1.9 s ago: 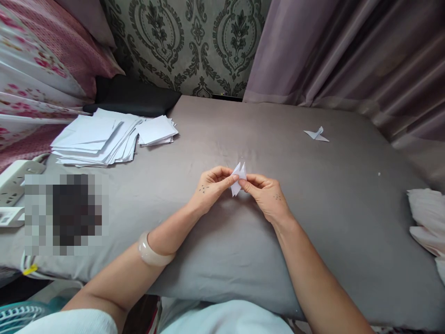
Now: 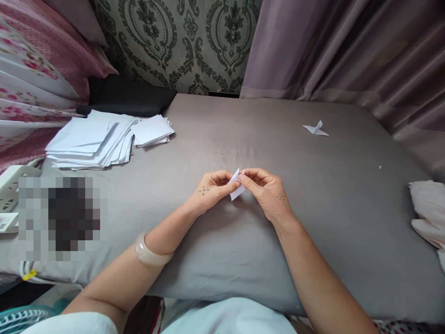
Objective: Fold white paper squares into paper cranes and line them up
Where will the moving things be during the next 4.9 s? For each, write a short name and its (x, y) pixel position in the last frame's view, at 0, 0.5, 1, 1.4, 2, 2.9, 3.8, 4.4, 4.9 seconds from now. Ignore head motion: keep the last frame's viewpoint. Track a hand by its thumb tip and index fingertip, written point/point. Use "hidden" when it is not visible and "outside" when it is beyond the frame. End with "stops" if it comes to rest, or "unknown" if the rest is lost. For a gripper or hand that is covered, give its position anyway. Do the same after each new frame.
left hand: (243, 183)/(240, 186) (243, 185)/(239, 189) (244, 184)/(243, 190) (245, 186)/(240, 191) (235, 174)/(235, 172) (225, 186)/(236, 183) (231, 180)/(231, 183) stops
right hand: (241, 176)/(240, 175) (241, 177)/(241, 178) (242, 177)/(238, 177) (240, 176)/(240, 182) (238, 177)/(237, 175) (244, 182)/(238, 181) (243, 182)/(241, 185) (242, 181)/(242, 185) (242, 181)/(245, 186)

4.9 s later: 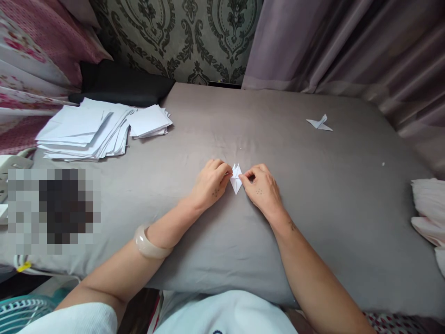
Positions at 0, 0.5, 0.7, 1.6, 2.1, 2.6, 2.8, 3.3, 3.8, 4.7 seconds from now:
white folded paper crane: (236, 178) (235, 178) (236, 178) (237, 178) (238, 178) (234, 174) (230, 168) (233, 173) (237, 181) (236, 175)
left hand: (229, 174)/(230, 177) (230, 192)/(232, 189) (231, 194)/(233, 195) (233, 188)/(234, 188) (237, 185)/(236, 183) (233, 181)/(233, 177) (229, 169)/(229, 167) (233, 167)/(230, 170) (232, 177)/(231, 181) (231, 180)/(232, 182)
right hand: (242, 176)/(245, 181) (242, 176)/(244, 181) (242, 175)/(244, 180) (245, 177)/(247, 180) (250, 181)/(242, 179) (242, 180)/(237, 173) (250, 167)/(248, 163) (237, 171)/(238, 170) (242, 176)/(241, 175) (245, 179)/(241, 182)

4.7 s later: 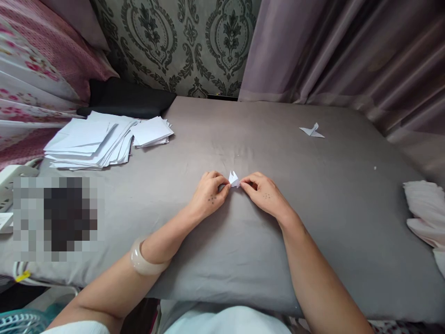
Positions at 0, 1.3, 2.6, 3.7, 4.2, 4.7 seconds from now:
left hand: (230, 185)/(231, 187) (228, 186)/(236, 189) (230, 181)/(230, 181) (226, 184)/(227, 179) (227, 186)/(232, 182) (229, 181)/(229, 183)
right hand: (243, 184)/(239, 187) (240, 182)/(241, 184) (240, 186)/(236, 187) (239, 188)/(239, 179) (237, 187)/(231, 179) (236, 184)/(234, 184)

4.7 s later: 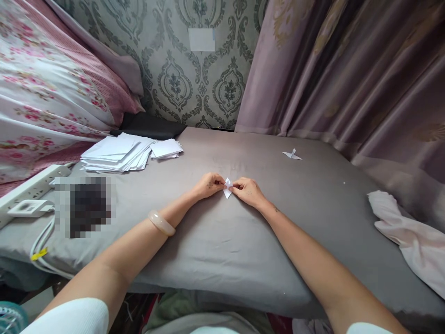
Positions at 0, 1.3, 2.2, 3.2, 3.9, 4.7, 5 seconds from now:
left hand: (226, 185)/(226, 188) (227, 186)/(231, 181) (229, 181)/(228, 185) (236, 182)/(234, 183) stops
right hand: (231, 188)/(229, 189) (245, 186)/(238, 180) (239, 184)/(237, 188) (244, 183)/(240, 180) (237, 180)/(236, 182) stops

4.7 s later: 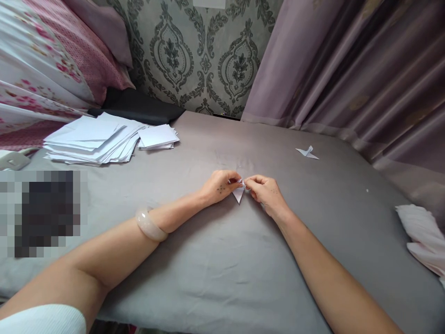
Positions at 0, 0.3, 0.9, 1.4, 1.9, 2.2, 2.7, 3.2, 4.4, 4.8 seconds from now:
white folded paper crane: (239, 189) (239, 190) (239, 190) (240, 190) (239, 187) (233, 182) (236, 179) (233, 180) (236, 188) (236, 188)
left hand: (241, 184)/(242, 185) (240, 184)/(241, 186) (241, 184)/(243, 187) (242, 185)/(242, 187) (241, 180)/(241, 184) (235, 179)/(233, 173) (238, 177)/(228, 184) (225, 172)/(226, 175) (235, 184)/(237, 185) (235, 184)/(238, 185)

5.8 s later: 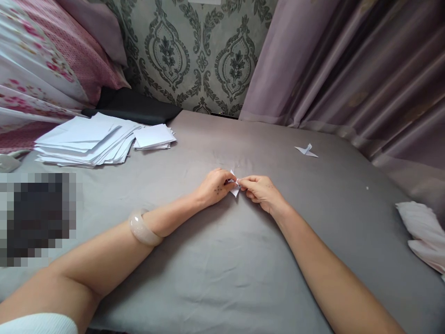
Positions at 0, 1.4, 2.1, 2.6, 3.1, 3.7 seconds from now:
white folded paper crane: (235, 185) (236, 186) (237, 186) (233, 176) (266, 145) (289, 144)
left hand: (233, 183)/(237, 185) (233, 184)/(239, 187) (233, 187)/(233, 183) (227, 174)/(225, 176) (262, 144)/(258, 147) (286, 142)/(281, 141)
right hand: (238, 183)/(240, 187) (241, 186)/(238, 183) (246, 189)/(242, 181) (253, 179)/(251, 171) (275, 172)/(273, 166) (264, 176)/(259, 177)

